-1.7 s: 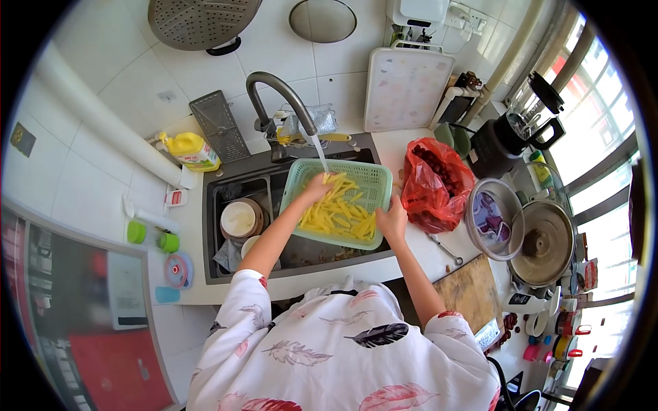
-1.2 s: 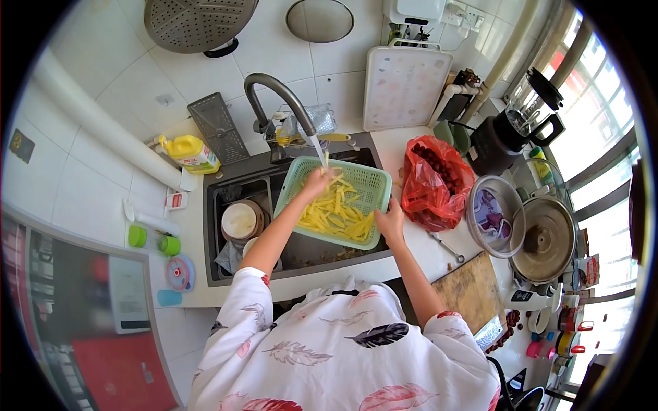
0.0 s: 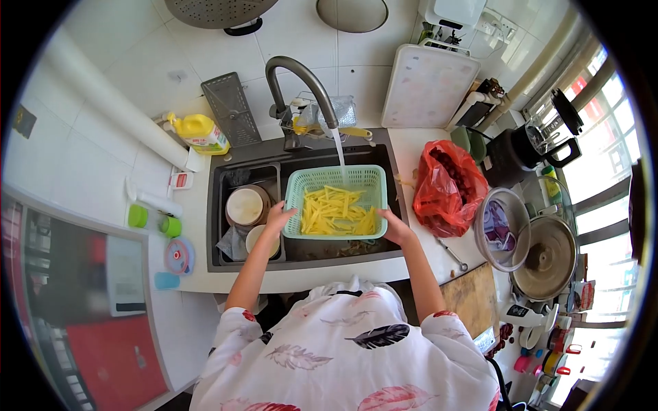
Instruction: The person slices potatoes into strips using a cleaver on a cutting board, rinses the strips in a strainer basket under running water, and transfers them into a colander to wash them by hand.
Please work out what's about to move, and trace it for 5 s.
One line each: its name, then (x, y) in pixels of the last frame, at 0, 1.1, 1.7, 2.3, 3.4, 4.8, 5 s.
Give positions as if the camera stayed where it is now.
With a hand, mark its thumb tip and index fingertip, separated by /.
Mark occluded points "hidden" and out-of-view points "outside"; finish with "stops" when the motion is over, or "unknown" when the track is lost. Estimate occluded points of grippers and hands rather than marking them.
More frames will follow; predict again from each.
mint green strainer basket: (335, 202) (344, 199) (337, 206) (337, 203) (352, 191) (350, 190) (347, 194)
yellow potato strips: (336, 212) (343, 204) (324, 214) (344, 206) (359, 193) (354, 189) (345, 193)
left hand: (296, 209)/(296, 205) (306, 226)/(295, 223) (296, 183)/(309, 186) (305, 209)/(302, 205) (315, 196)/(313, 195) (312, 188)/(310, 188) (308, 189)/(307, 189)
right hand: (379, 212)/(371, 202) (374, 204)/(377, 190) (366, 217)/(360, 220) (376, 200)/(380, 192) (325, 214)/(322, 191) (322, 209)/(313, 192) (334, 204)/(323, 190)

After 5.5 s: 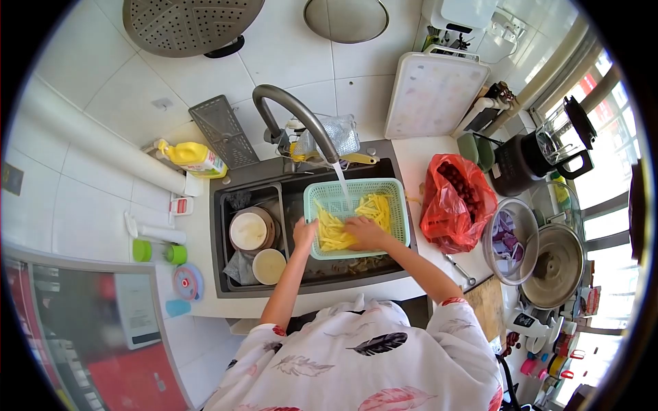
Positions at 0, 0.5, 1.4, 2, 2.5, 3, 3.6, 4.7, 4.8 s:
mint green strainer basket: (357, 217) (368, 210) (341, 219) (337, 225) (340, 230) stops
yellow potato strips: (352, 222) (367, 215) (347, 226) (335, 226) (335, 225) (339, 231) (340, 225) (343, 237) (343, 239)
left hand: (315, 219)/(313, 217) (330, 214)/(324, 211) (311, 232)/(312, 231) (305, 232)/(301, 226) (327, 232)/(316, 219) (331, 231)/(322, 223) (355, 208)/(354, 210) (331, 219)/(325, 219) (338, 224)/(332, 223)
right hand: (351, 249)/(343, 230) (346, 205)/(357, 190) (373, 216)/(372, 212) (368, 236)/(369, 228) (345, 229)/(351, 212) (345, 232)/(352, 215) (352, 216)/(351, 215) (336, 228)/(343, 214) (336, 233)/(339, 216)

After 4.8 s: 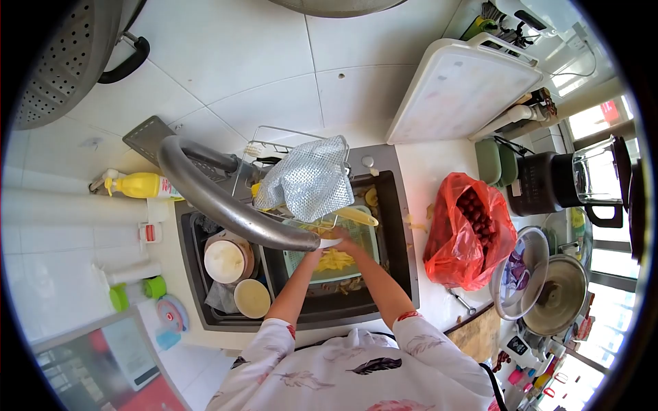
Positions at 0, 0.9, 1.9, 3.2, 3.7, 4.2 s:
mint green strainer basket: (331, 245) (327, 242) (364, 275) (304, 276) (333, 249) (316, 251)
yellow potato strips: (333, 254) (336, 251) (366, 279) (315, 287) (329, 257) (310, 260)
left hand: (327, 237)/(320, 232) (329, 249)/(337, 243) (292, 261)/(295, 257) (262, 323)/(251, 309) (282, 313)/(281, 298) (259, 324)/(263, 317)
right hand: (325, 249)/(328, 227) (362, 253)/(363, 249) (418, 304)/(430, 274) (356, 293)/(352, 286) (383, 273)/(382, 266) (368, 278)/(367, 271)

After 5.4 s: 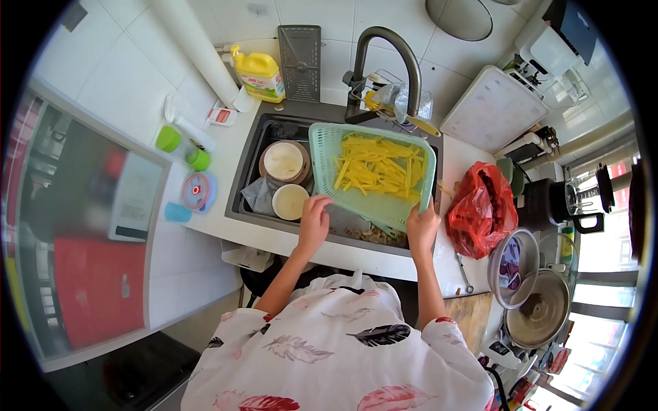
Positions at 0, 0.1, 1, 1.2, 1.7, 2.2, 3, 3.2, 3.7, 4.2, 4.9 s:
mint green strainer basket: (373, 175) (378, 174) (386, 213) (392, 206) (384, 214) (383, 211) (392, 211) (386, 206) (346, 184) (302, 224) (296, 306)
yellow potato strips: (378, 166) (383, 167) (386, 216) (389, 207) (375, 220) (374, 219) (388, 216) (385, 216) (355, 189) (314, 219) (305, 309)
dark glossy cabinet door: hidden hidden (402, 293) (402, 293) (402, 293) (402, 293) (402, 293) (402, 293) (402, 293) (365, 309) (381, 317)
left hand: (322, 213)/(329, 202) (333, 214)/(340, 201) (312, 204)/(320, 199) (314, 201)/(321, 194) (339, 204)/(336, 201) (338, 191)/(335, 184) (348, 199)/(344, 190) (336, 196)/(336, 190) (295, 202)/(296, 195) (254, 267)/(254, 256) (255, 336)/(251, 322)
right hand: (418, 209)/(429, 185) (423, 210)/(434, 189) (421, 241)/(424, 234) (424, 238)/(425, 231) (416, 251)/(414, 245) (418, 244)/(413, 239) (423, 237)/(421, 231) (425, 227)/(422, 225) (371, 285)/(367, 282) (346, 278)/(352, 268) (365, 333)/(377, 333)

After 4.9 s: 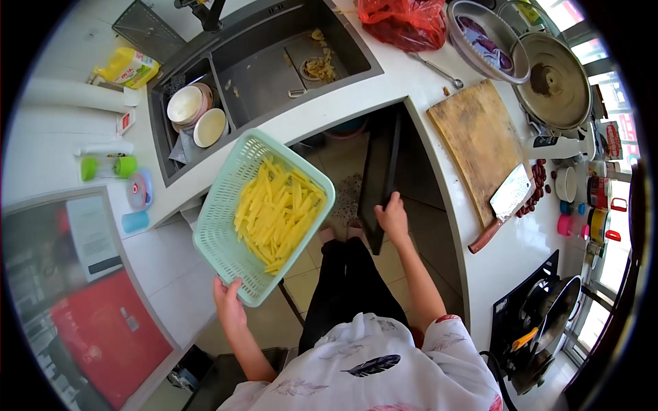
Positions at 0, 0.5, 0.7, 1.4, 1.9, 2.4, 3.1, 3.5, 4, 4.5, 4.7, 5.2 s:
mint green strainer basket: (264, 216) (308, 222) (308, 217) (305, 215) (307, 216) (308, 218) (311, 224) (307, 227) (286, 254) (249, 255) (226, 257) (196, 256)
yellow potato strips: (277, 214) (315, 227) (314, 221) (311, 219) (313, 220) (314, 223) (316, 229) (313, 231) (294, 254) (264, 248) (244, 249) (216, 247)
blue basin with orange colander insert: (347, 128) (347, 128) (347, 128) (342, 135) (339, 136) (342, 133) (341, 145) (356, 155) (389, 258) (371, 280) (328, 267) (295, 176)
dark glossy cabinet door: (381, 175) (406, 170) (406, 170) (406, 170) (406, 170) (406, 170) (406, 170) (406, 170) (406, 170) (383, 168) (354, 165) (307, 199)
left hand: (237, 279)/(229, 266) (290, 257)/(281, 250) (293, 249)/(283, 241) (291, 244)/(283, 237) (293, 247)/(285, 239) (294, 248)/(287, 241) (296, 255)/(287, 247) (294, 260)/(286, 253) (272, 292)/(263, 280) (230, 303)/(223, 291) (209, 308)/(202, 297) (189, 314)/(181, 302)
right hand: (378, 206)/(393, 197) (343, 167)/(344, 164) (348, 142)/(347, 143) (354, 125)/(366, 119) (357, 120)/(361, 115) (370, 134)/(362, 126) (372, 140)/(364, 134) (381, 156)/(372, 151) (441, 231)/(440, 221) (402, 226)/(399, 225) (341, 205)/(341, 196) (289, 154)/(295, 150)

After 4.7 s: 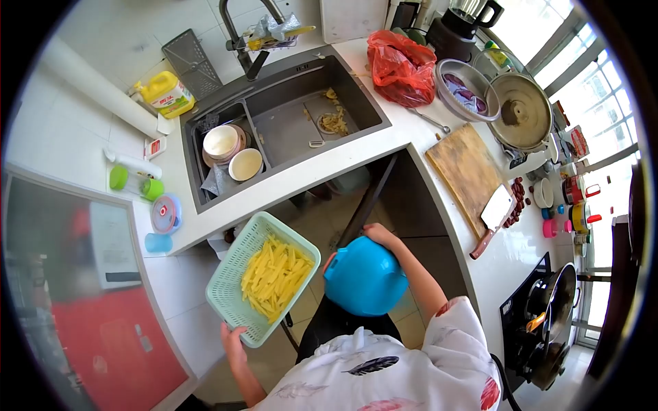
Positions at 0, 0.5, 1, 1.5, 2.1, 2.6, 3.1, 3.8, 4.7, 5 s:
mint green strainer basket: (263, 278) (234, 275) (245, 204) (327, 74) (388, 85) (391, 101) (395, 80) (393, 110) (371, 79) (381, 98)
yellow potato strips: (275, 276) (246, 272) (260, 204) (331, 71) (394, 125) (393, 126) (392, 127) (392, 127) (392, 127) hidden
blue basin with orange colander insert: (364, 276) (333, 208) (369, 207) (390, 121) (385, 130) (383, 117) (387, 129) (388, 112) (389, 131) (406, 136)
dark glossy cabinet door: (368, 203) (327, 235) (364, 197) (364, 197) hidden hidden hidden hidden hidden hidden
left hand: (243, 328)/(234, 318) (222, 333)/(213, 322) (219, 266)/(211, 254) (280, 110)/(266, 103) (334, 99)/(342, 84) (343, 112)/(345, 107) (345, 93)/(339, 69) (345, 112)/(353, 93) (330, 105)/(330, 96) (340, 110)/(331, 83)
right hand: (363, 233)/(361, 228) (314, 194)/(319, 191) (365, 175)/(365, 178) (402, 151)/(404, 148) (410, 142)/(425, 136) (409, 141)/(414, 141) (410, 143)/(415, 139) (414, 135)/(408, 136) (408, 140)/(407, 138) (408, 138)/(405, 138)

